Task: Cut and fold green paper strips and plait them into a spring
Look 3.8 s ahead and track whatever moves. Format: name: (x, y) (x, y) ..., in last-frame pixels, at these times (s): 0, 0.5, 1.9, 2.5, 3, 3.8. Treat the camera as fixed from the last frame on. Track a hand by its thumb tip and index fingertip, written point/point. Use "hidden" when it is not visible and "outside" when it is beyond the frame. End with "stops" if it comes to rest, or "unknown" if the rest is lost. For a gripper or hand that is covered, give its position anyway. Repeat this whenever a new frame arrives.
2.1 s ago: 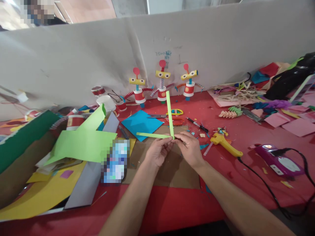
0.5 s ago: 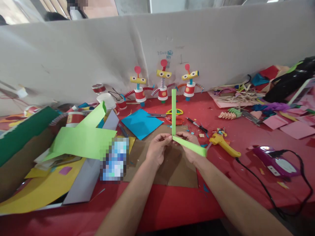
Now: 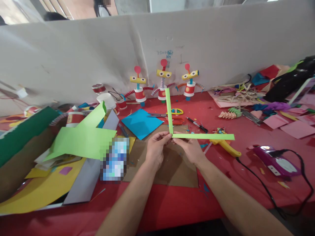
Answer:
left hand: (172, 135)/(169, 133) (174, 136)/(172, 133) (174, 135)/(173, 134) (173, 135)/(172, 137) (174, 136)/(172, 137) (175, 137)/(174, 136)

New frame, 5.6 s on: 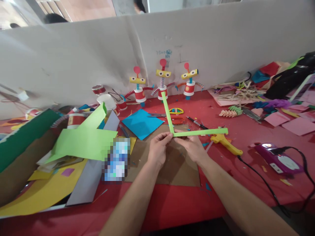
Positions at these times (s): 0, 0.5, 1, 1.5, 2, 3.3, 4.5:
right hand: (174, 137)/(172, 131) (177, 134)/(175, 133) (177, 131)/(176, 138) (176, 132)/(174, 135) (177, 133)/(175, 139) (176, 135)/(174, 136) (174, 138)/(174, 136)

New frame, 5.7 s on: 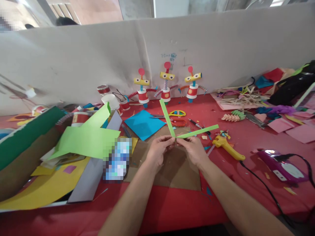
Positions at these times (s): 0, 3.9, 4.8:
plaited light green paper strips: (175, 137) (183, 131) (174, 137)
left hand: (176, 138)/(175, 137) (176, 176)/(174, 165) (174, 138)/(174, 137)
right hand: (176, 139)/(175, 137) (183, 132)/(184, 133) (174, 138)/(173, 138)

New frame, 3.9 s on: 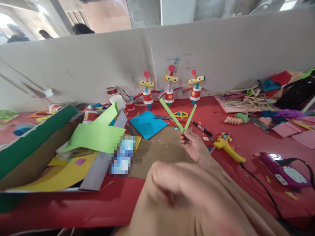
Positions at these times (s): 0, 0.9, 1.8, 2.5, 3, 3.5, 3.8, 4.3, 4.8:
plaited light green paper strips: (184, 131) (175, 137) (176, 138) (174, 137) (175, 138) (171, 138) stops
left hand: (174, 169)/(172, 159) (175, 137)/(175, 137) (175, 140)/(174, 136) (174, 137)/(173, 134) (176, 138)/(177, 139) (171, 138)/(171, 137) (172, 138)/(172, 138) (175, 139)/(172, 133) (174, 138)/(171, 136)
right hand: (184, 132)/(185, 133) (176, 138)/(174, 138) (176, 139)/(176, 138) (174, 141)/(172, 138) (176, 139)/(175, 139) (176, 141)/(176, 138) (173, 143)/(171, 137) (172, 142)/(171, 140) (173, 141)/(171, 138)

